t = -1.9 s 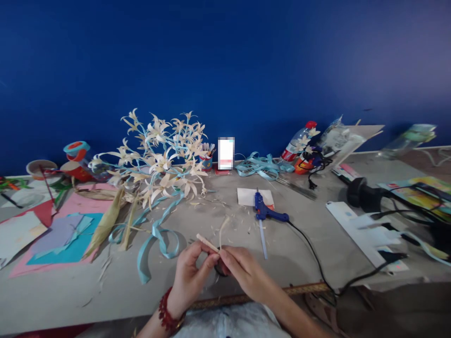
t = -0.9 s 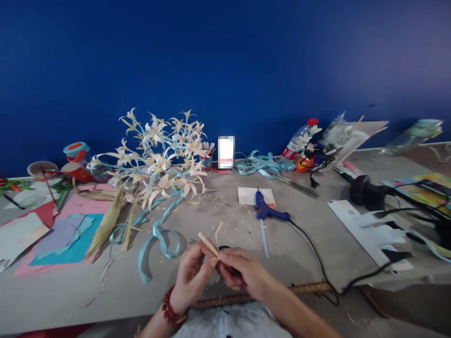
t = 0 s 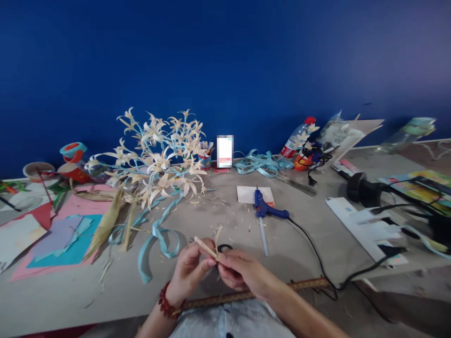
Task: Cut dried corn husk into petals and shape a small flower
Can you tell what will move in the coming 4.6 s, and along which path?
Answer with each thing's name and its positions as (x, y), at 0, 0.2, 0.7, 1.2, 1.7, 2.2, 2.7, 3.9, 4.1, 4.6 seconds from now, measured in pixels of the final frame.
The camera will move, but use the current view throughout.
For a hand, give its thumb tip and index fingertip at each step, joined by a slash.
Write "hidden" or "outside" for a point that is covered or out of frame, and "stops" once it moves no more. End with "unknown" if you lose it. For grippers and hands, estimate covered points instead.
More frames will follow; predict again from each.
thin wooden stick: (220, 259) (220, 257) (219, 258) (224, 260) (221, 262) (238, 273) (250, 251) (244, 215) stops
long corn husk strip: (214, 247) (214, 249) (217, 247) (215, 250) (220, 248) (223, 258) (221, 242) (238, 234) (236, 237) (235, 237)
left hand: (213, 260)/(214, 264) (210, 258)/(210, 262) (220, 260)/(221, 262) (213, 260)/(213, 264) (220, 262)/(220, 263) (216, 262)/(215, 266) (201, 256)/(202, 261) (221, 257)/(220, 260) (222, 258)/(221, 261) (221, 261)/(220, 265)
right hand: (219, 252)/(231, 276) (220, 251)/(233, 275) (221, 253)/(231, 278) (224, 252)/(236, 276) (221, 256)/(235, 279) (232, 254)/(245, 276) (242, 237)/(237, 246) (231, 241)/(232, 250) (228, 246)/(227, 251) (232, 240)/(230, 248)

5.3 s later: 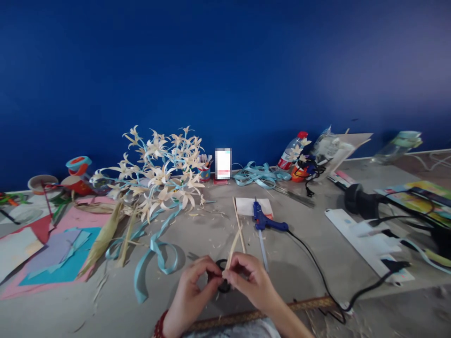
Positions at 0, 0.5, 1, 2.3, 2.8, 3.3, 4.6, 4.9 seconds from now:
black-handled scissors: (219, 269) (219, 269) (218, 273) (221, 275) (224, 276) (232, 251) (218, 269) (217, 271)
long corn husk strip: (232, 251) (206, 255) (187, 258) (183, 251) (182, 249) (191, 251) (211, 252) (210, 253)
left hand: (220, 277)/(220, 282) (217, 283)/(215, 287) (200, 260)/(196, 270) (202, 252)/(198, 261) (202, 253)/(197, 261) (209, 255)/(205, 259) stops
right hand: (223, 270)/(230, 280) (247, 250)/(248, 256) (222, 282)/(222, 269) (220, 291)/(230, 286) (222, 292)/(236, 287) (219, 270)/(225, 259) (224, 288)/(223, 286) (221, 286)/(223, 285)

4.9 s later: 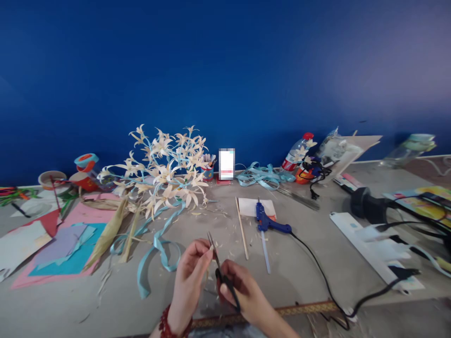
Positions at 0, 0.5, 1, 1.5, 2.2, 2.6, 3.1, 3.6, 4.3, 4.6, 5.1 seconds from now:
black-handled scissors: (220, 269) (220, 270) (225, 274) (235, 260) (239, 250) (242, 254) (230, 273) stops
long corn husk strip: (213, 252) (214, 258) (219, 286) (219, 286) (219, 286) (217, 230) (215, 225) stops
small corn husk petal piece: hidden hidden (210, 251) (213, 255) (213, 247) (226, 263) (219, 254) (218, 254) stops
left hand: (210, 251)/(209, 258) (210, 251)/(209, 259) (211, 254)/(207, 261) (216, 255)/(212, 261) (213, 251)/(217, 249) (225, 264)/(227, 269) (221, 254)/(221, 260) (220, 253)/(219, 260) stops
right hand: (223, 285)/(225, 284) (220, 283)/(227, 287) (223, 292)/(233, 287) (227, 275)/(236, 272) (229, 272)/(236, 260) (227, 265)/(238, 260) (231, 287)/(235, 287) (230, 288)/(235, 289) stops

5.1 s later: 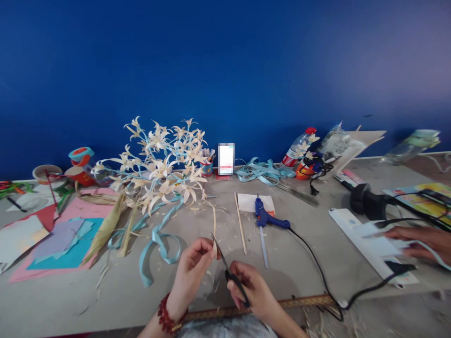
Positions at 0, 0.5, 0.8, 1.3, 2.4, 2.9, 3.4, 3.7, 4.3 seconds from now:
black-handled scissors: (228, 269) (229, 265) (232, 253) (235, 244) (228, 269) stops
long corn husk strip: (214, 218) (227, 226) stops
small corn husk petal piece: (214, 252) (212, 250) (219, 263) (217, 250) (212, 245) (211, 245) (212, 245) (212, 247) (213, 252)
left hand: (215, 249)/(214, 257) (214, 249)/(212, 255) (217, 267)/(218, 272) (218, 250)/(216, 250) (214, 245)/(211, 254) stops
right hand: (227, 280)/(235, 285) (224, 274)/(238, 278) (220, 266)/(227, 253) (217, 259)/(226, 248) (223, 287)/(235, 279) (222, 286)/(237, 280) (223, 283)/(238, 279) (223, 287)/(239, 280) (225, 278)/(241, 279)

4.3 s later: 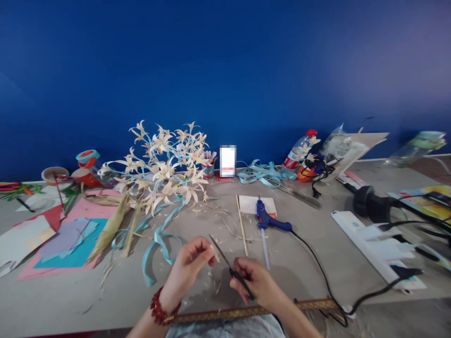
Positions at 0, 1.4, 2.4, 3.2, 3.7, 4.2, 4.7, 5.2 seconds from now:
small corn husk petal piece: (214, 253) (222, 255) stops
left hand: (215, 248)/(212, 258) (216, 255)/(222, 249) (206, 247)/(209, 251) (217, 253)/(221, 260) (216, 255)/(222, 263) (215, 260)/(225, 256) (217, 256)/(224, 258) (217, 253)/(220, 259)
right hand: (226, 279)/(243, 281) (224, 254)/(229, 265) (226, 251)/(226, 258) (226, 251)/(225, 251) (226, 254)/(223, 258) (225, 253)/(228, 261) (226, 254)/(226, 250) (226, 255)/(225, 261)

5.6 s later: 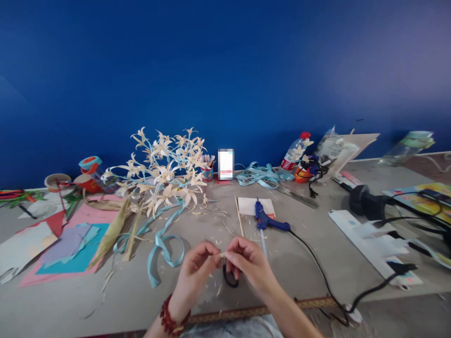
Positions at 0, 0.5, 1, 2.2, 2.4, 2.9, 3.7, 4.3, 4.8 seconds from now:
small corn husk petal piece: (222, 254) (224, 254) (221, 252) (233, 247) (221, 249) (229, 246) (220, 252) (220, 251) (226, 246)
left hand: (219, 254)/(219, 260) (216, 260)/(225, 253) (215, 256)/(223, 258) (211, 255)/(217, 260) (211, 254)/(218, 257) (210, 255)/(216, 261) (213, 254)/(218, 260) (213, 254)/(218, 255) (204, 247)/(207, 250)
right hand: (225, 251)/(228, 258) (228, 248)/(231, 257) (225, 256)/(224, 260) (237, 245)/(234, 247) (228, 252)/(224, 247) (231, 249)/(229, 249) (225, 251)/(224, 256) (225, 252)/(223, 256) (233, 249)/(230, 253)

